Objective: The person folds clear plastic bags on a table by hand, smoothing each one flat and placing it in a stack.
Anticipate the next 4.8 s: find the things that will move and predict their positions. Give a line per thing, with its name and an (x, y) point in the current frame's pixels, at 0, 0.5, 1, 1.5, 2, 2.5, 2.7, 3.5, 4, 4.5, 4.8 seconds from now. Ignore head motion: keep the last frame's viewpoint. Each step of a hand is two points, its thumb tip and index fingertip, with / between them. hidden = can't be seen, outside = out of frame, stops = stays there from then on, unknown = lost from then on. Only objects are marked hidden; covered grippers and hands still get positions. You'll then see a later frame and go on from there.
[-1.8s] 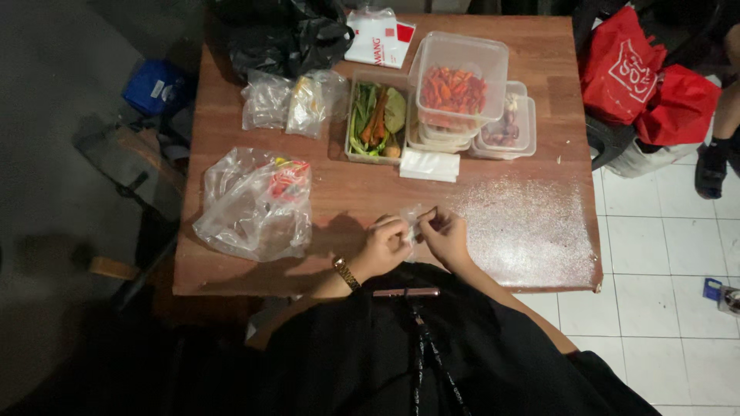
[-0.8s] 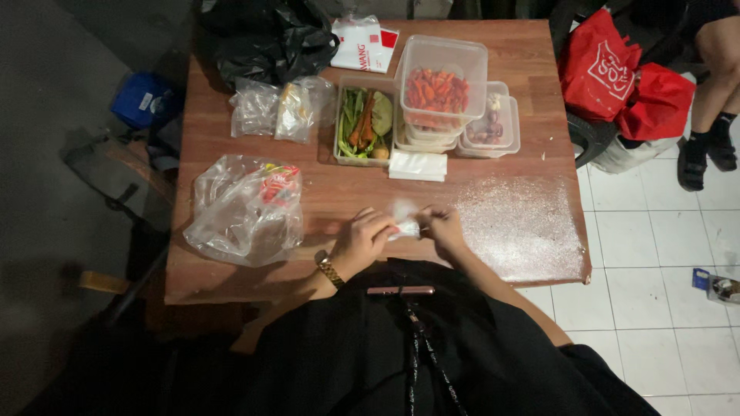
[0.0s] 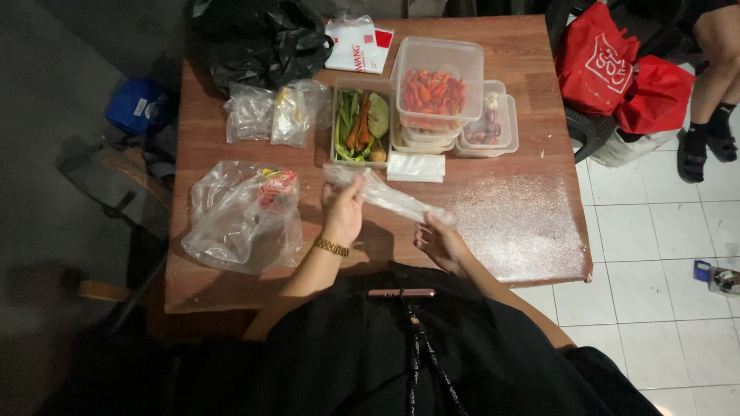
clear plastic bag: (390, 198) (378, 211) (419, 190) (430, 195) (422, 157) (399, 147) (397, 154) (406, 213) (417, 204) (413, 212) (401, 195)
left hand: (354, 180)/(344, 174) (351, 161)/(364, 167) (402, 209)/(398, 206) (404, 226)/(393, 194) (384, 204)/(386, 205) (379, 202)/(373, 201) (378, 210)/(369, 206) (384, 228)/(390, 223) (342, 190)/(348, 193) (352, 184)/(353, 182) (332, 171)/(342, 181)
right hand: (432, 211)/(427, 222) (428, 214)/(437, 210) (441, 178)/(445, 178) (464, 169)/(470, 171) (427, 204)/(425, 204) (417, 224)/(424, 194) (421, 227)/(426, 196) (441, 201)/(441, 174) (479, 180)/(482, 169) (483, 174)/(476, 183) (482, 170)/(482, 166)

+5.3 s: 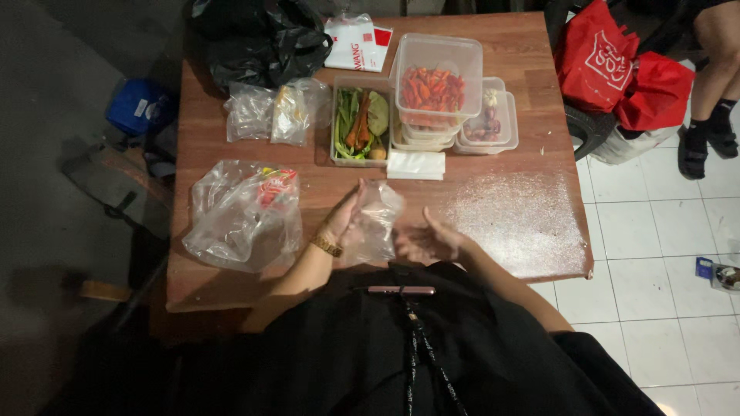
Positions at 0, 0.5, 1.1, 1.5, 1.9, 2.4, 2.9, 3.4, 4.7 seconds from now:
clear plastic bag: (375, 220) (412, 178) (398, 183) (398, 176) (397, 182) (398, 193) (399, 202) (406, 209) (415, 210)
left hand: (355, 183)/(379, 182) (336, 170)/(356, 175) (337, 188)/(340, 194) (328, 185)/(341, 189) (317, 183)/(328, 172) (330, 184)/(334, 174) (328, 186)/(326, 185) (330, 178)/(338, 178) (390, 218)/(392, 217)
right hand: (425, 207)/(404, 227) (451, 185)/(437, 180) (464, 189)/(453, 186) (470, 187)/(475, 181) (477, 196)/(473, 198) (472, 217)/(472, 210) (481, 208)/(467, 206) (481, 182)/(472, 188) (423, 221)/(422, 229)

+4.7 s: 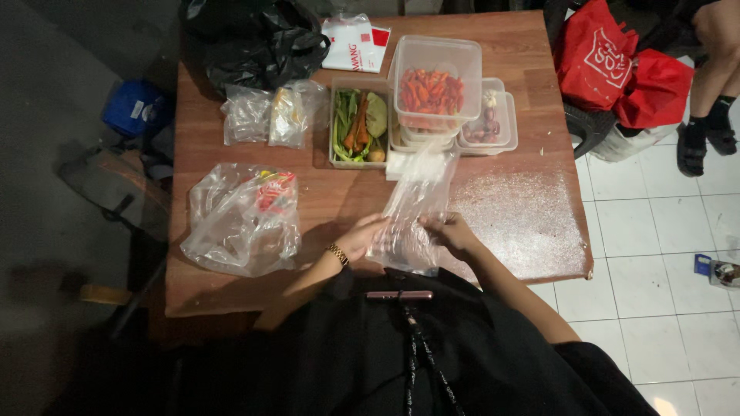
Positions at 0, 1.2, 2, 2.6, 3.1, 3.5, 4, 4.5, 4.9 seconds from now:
clear plastic bag: (414, 210) (408, 198) (396, 199) (406, 188) (403, 203) (408, 190) (410, 186) (413, 205) (412, 208)
left hand: (389, 219)/(391, 217) (379, 203)/(386, 206) (388, 224)/(395, 193) (392, 233)/(395, 213) (383, 220)/(393, 206) (376, 216)/(384, 216) (387, 213)/(390, 199) (392, 217)/(400, 207) (381, 216)/(384, 217)
right hand: (422, 221)/(421, 230) (446, 201)/(438, 211) (438, 221)/(440, 199) (431, 221)/(427, 206) (436, 221)/(429, 212) (443, 217)/(431, 209) (441, 212)/(435, 216) (441, 215)/(435, 211) (443, 220)/(434, 209)

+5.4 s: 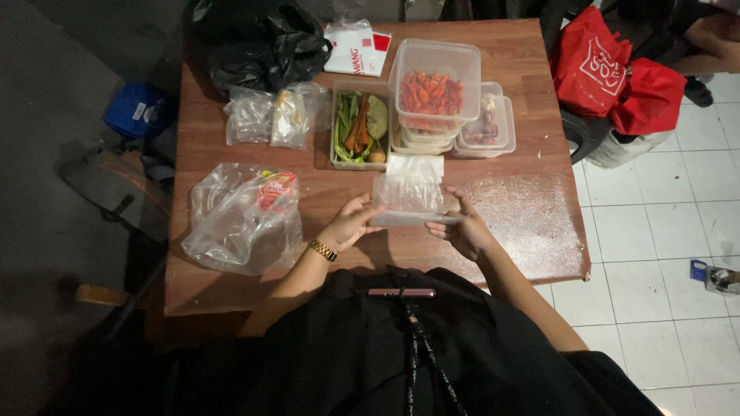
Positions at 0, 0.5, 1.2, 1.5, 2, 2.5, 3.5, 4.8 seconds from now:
clear plastic bag: (410, 205) (405, 207) (404, 217) (407, 224) (406, 207) (408, 172) (407, 169) (414, 167)
left hand: (378, 206)/(383, 197) (387, 208)/(386, 201) (383, 218)/(387, 201) (375, 218)/(375, 222) (380, 208)/(381, 207) (408, 207)/(412, 194) (418, 212)/(418, 182) (295, 149)/(290, 149)
right hand: (445, 213)/(443, 190) (437, 216)/(435, 214) (431, 216)/(426, 208) (440, 218)/(434, 217) (438, 207)/(434, 207) (429, 171)/(433, 171) (423, 194)/(419, 169) (444, 209)/(443, 202)

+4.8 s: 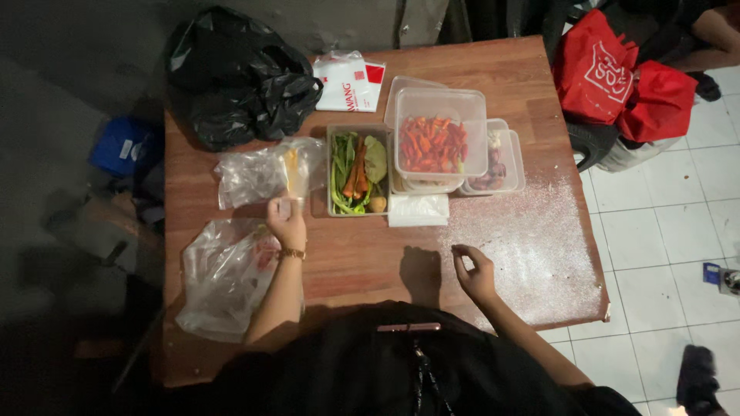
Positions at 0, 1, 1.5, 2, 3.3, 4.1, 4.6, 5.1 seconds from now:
clear plastic bag with yellow residue: (296, 173) (417, 237) (443, 257) (490, 267) (421, 250) (431, 217) (428, 221) (437, 257)
left hand: (295, 196)/(289, 197) (407, 252)/(398, 238) (381, 258)/(379, 245) (414, 273)/(408, 243) (390, 278)/(392, 262) (364, 237)/(370, 230) (368, 251)/(378, 244) (408, 270)/(385, 215)
right hand: (457, 254)/(456, 247) (462, 250)/(450, 250) (520, 222)/(516, 221) (498, 219)/(497, 207) (485, 211)/(480, 213) (526, 191)/(511, 198) (528, 215)/(477, 198) (464, 254)/(444, 253)

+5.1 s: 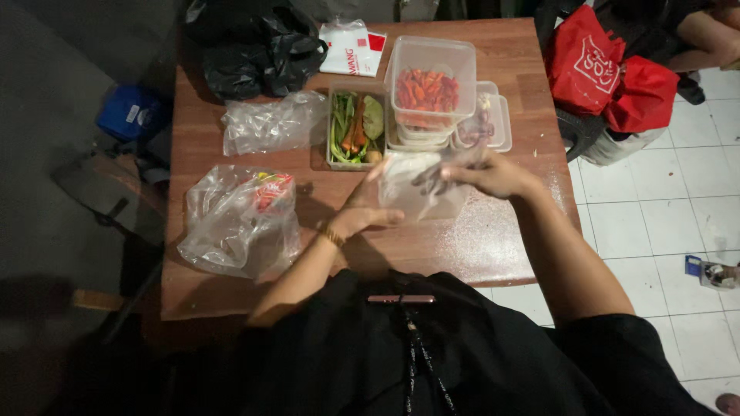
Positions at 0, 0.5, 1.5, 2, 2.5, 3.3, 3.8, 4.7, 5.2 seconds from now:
clear plastic bag with yellow residue: (421, 187) (411, 147) (396, 176) (394, 172) (391, 162) (423, 125) (420, 142) (406, 157) (413, 173)
left hand: (395, 210)/(376, 159) (390, 177)/(402, 150) (361, 176)/(372, 170) (379, 231)/(384, 175) (372, 152)/(391, 140) (412, 129)/(405, 72) (386, 189)/(396, 165) (387, 180)/(395, 160) (389, 193)/(398, 173)
right hand: (444, 174)/(427, 178) (439, 175)/(426, 169) (436, 186)/(426, 181) (449, 170)/(432, 175) (425, 205)/(417, 183) (455, 161)/(458, 124) (460, 170)/(442, 165) (446, 185)/(441, 188) (443, 193)/(436, 182)

